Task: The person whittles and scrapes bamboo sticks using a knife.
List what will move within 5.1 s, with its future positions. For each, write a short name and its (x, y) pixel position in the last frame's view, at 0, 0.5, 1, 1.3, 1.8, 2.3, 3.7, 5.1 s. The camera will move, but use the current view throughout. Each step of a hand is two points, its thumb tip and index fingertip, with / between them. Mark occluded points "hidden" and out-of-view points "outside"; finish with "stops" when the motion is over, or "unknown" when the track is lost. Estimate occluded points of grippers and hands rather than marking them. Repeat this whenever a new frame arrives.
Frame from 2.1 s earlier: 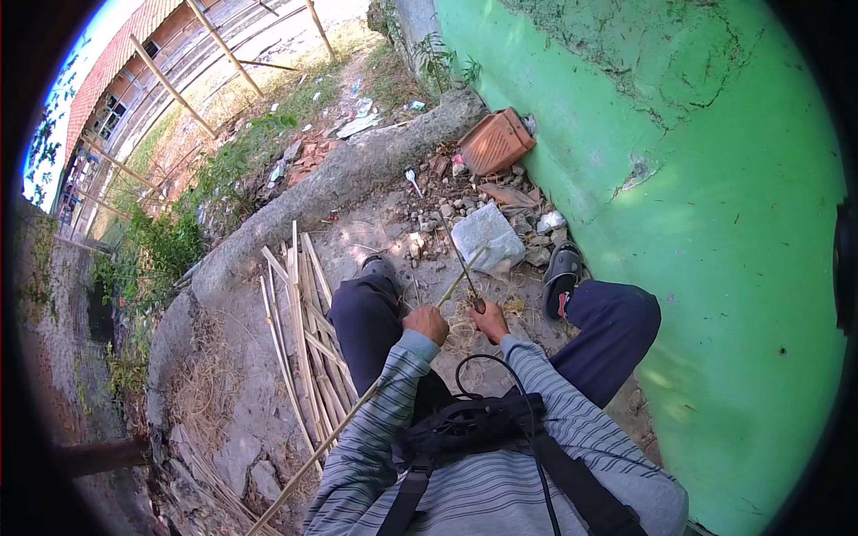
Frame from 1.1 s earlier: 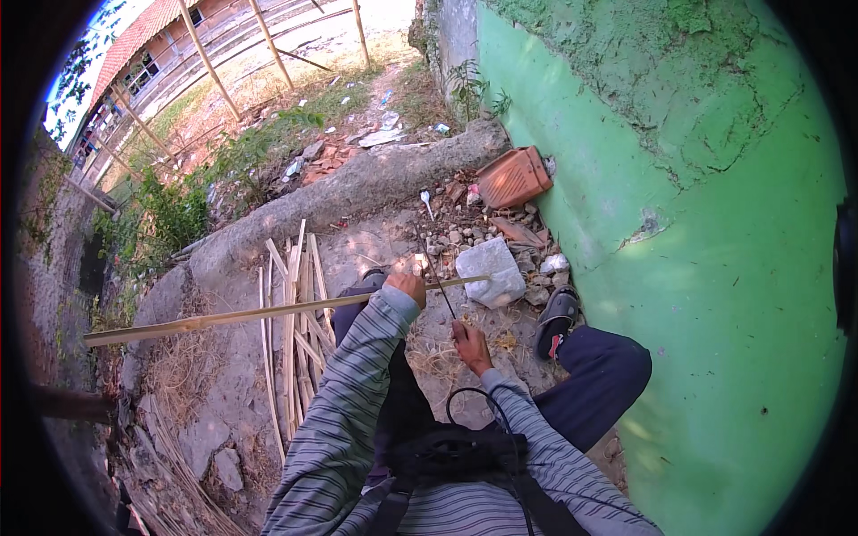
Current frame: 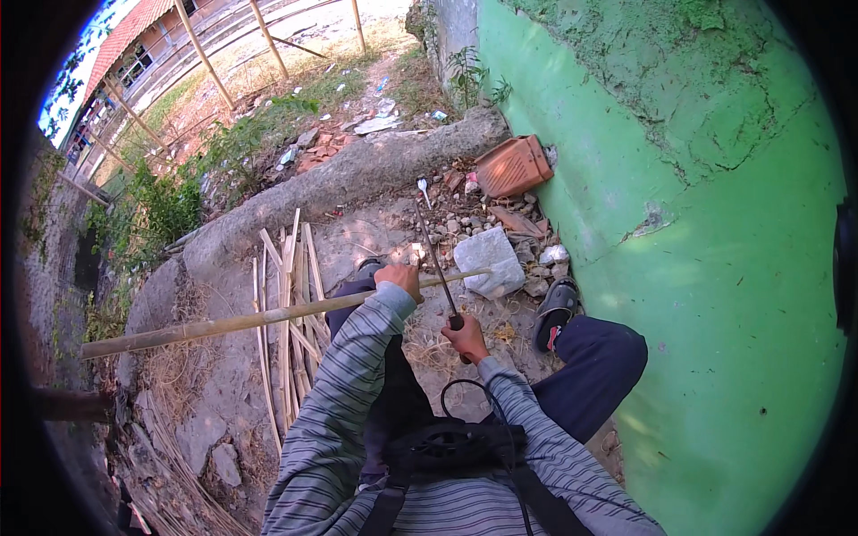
machete with wooden handle: (440, 273) (426, 272) (429, 270) (432, 271) (424, 266) (432, 271) (495, 294) (463, 273)
right hand: (442, 328)/(450, 328) (436, 327)/(444, 324) (435, 319)/(446, 322) (439, 318)/(448, 323) (436, 318)/(445, 321) (447, 320)/(454, 319) (482, 324)/(487, 330) (459, 319)/(465, 324)

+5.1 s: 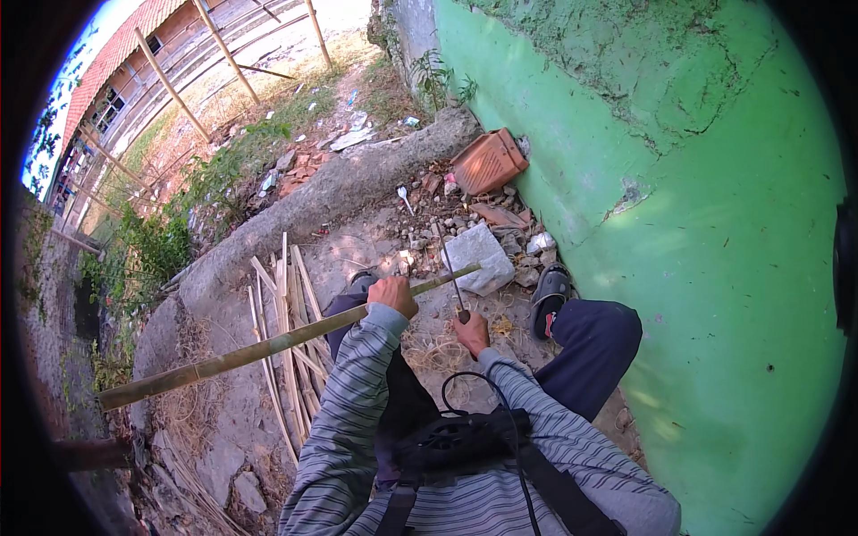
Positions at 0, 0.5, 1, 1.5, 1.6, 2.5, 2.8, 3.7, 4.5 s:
machete with wooden handle: (450, 273) (427, 273) (409, 268) (436, 263) (455, 271) (411, 264) (408, 266) (425, 265) (434, 263)
right hand: (453, 319)/(460, 323) (439, 319)/(446, 321) (440, 318)/(444, 318) (455, 313)/(461, 313) (461, 314)/(468, 316) (439, 315)/(446, 316) (432, 316)/(440, 317) (443, 311)/(450, 312) (449, 314)/(457, 313)

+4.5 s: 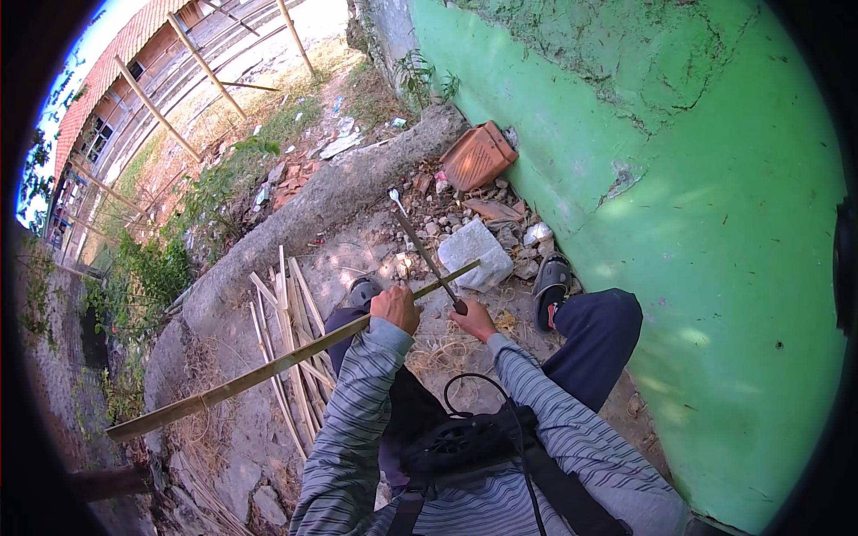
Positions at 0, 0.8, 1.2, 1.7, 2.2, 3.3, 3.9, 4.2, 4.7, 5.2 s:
machete with wooden handle: (430, 264) (452, 270) (470, 274) (472, 272) (484, 274) (465, 276) (414, 268) (411, 266) (421, 262) (426, 262)
right hand: (450, 313)/(458, 312) (465, 312)/(474, 314) (482, 317)/(489, 318) (484, 317)/(492, 318) (491, 313)/(499, 317) (467, 317)/(475, 323) (427, 323)/(436, 323) (429, 319)/(438, 320) (433, 313)/(443, 313) (440, 313)/(450, 312)

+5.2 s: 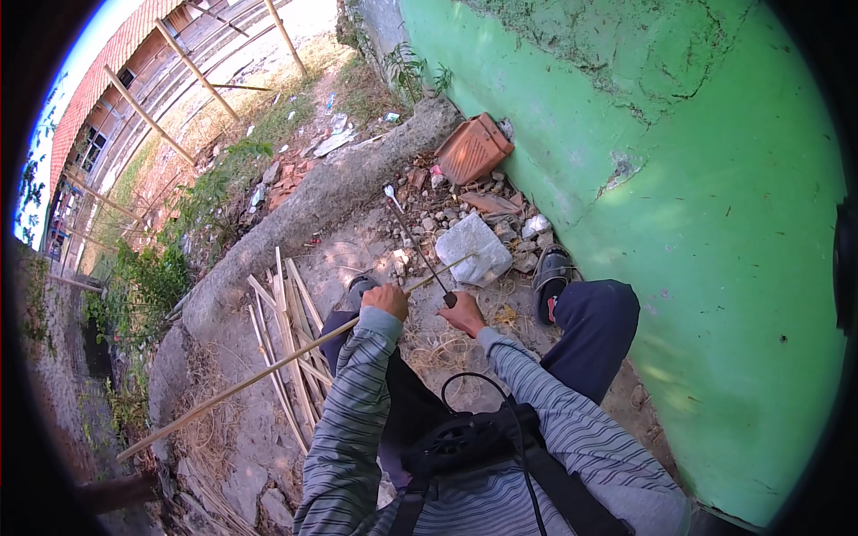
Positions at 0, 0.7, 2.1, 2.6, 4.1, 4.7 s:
long bamboo strip: (302, 351) (303, 357) (320, 377) (310, 368) (407, 342) (403, 358)
machete with wooden handle: (425, 259) (405, 261) (448, 260) (458, 261) (412, 251) (450, 168)
left hand: (408, 296)/(394, 303) (407, 301)/(398, 306) (411, 305)/(405, 314) (407, 306)/(396, 312) (394, 407)/(380, 422) (387, 427)/(377, 443)
right hand: (440, 310)/(450, 309) (437, 311)/(448, 309) (456, 309)/(466, 311) (472, 309)/(479, 307) (495, 254)/(496, 247) (522, 215)/(523, 201)

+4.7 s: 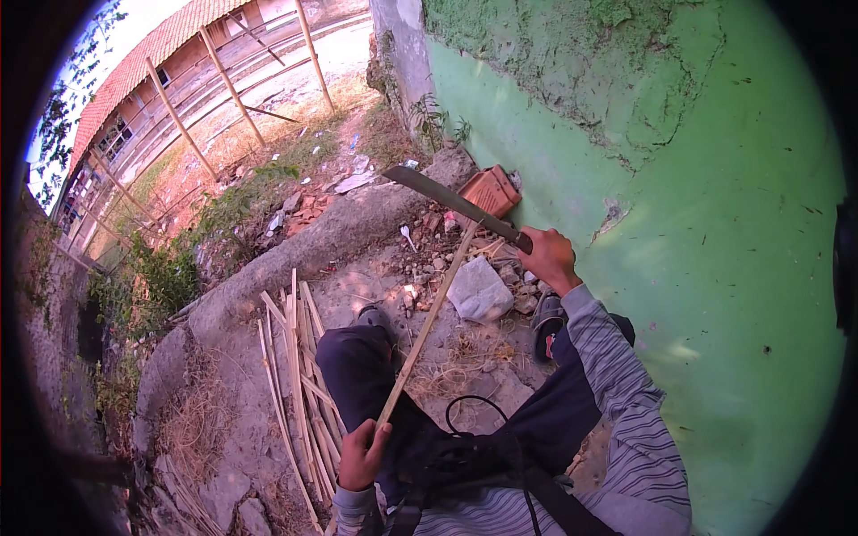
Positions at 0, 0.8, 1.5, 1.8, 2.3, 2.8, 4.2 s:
long bamboo strip: (409, 364) (427, 337) (432, 328) (430, 329) (423, 331) (424, 332) (421, 346)
machete with wooden handle: (463, 206) (410, 277) (405, 300) (413, 275) (398, 305) (405, 285) (416, 274)
left hand: (387, 426)/(375, 442) (415, 357)/(426, 375) (424, 361)/(420, 367) (417, 361)/(418, 372) (415, 352)/(418, 368) (417, 354)/(420, 368) (410, 377)/(413, 390)
right hand: (521, 250)/(522, 238) (464, 307)/(486, 311) (457, 322)/(482, 316) (460, 313)/(482, 307) (452, 330)/(476, 318) (457, 315)/(480, 309) (468, 304)/(490, 297)

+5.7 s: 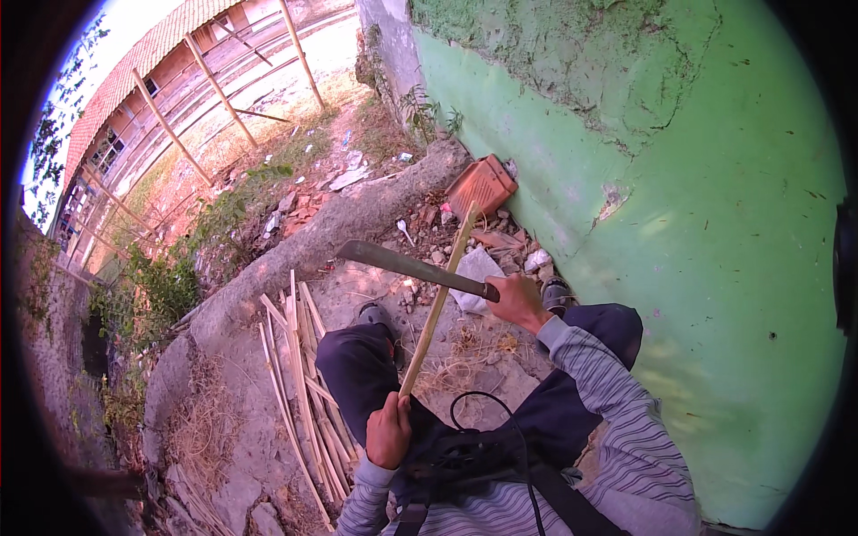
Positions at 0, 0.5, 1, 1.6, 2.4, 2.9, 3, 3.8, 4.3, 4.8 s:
long bamboo strip: (418, 356) (413, 360) (408, 370) (402, 387) (375, 374) (427, 365) (428, 359) (420, 392) (401, 400) (407, 359)
machete with wooden handle: (422, 271) (410, 293) (411, 297) (432, 241) (452, 223) (505, 183) (523, 175) (536, 187) (590, 176) (470, 201)
left hand: (405, 400)/(403, 409) (399, 407)/(396, 416) (395, 420)/(391, 429) (390, 434)/(387, 442) (366, 427)/(368, 436) (403, 406)/(406, 424) (402, 408)/(406, 427) (401, 421)/(405, 437) (391, 417)/(396, 434) (397, 381)/(408, 401)
right hand: (492, 292)/(493, 287) (484, 293)/(486, 290) (484, 293)/(485, 289) (486, 271)/(488, 269) (470, 276)/(479, 279) (497, 246)/(494, 250) (505, 241)/(501, 246) (509, 232)/(510, 233) (538, 206)/(541, 208) (469, 265)/(471, 267)

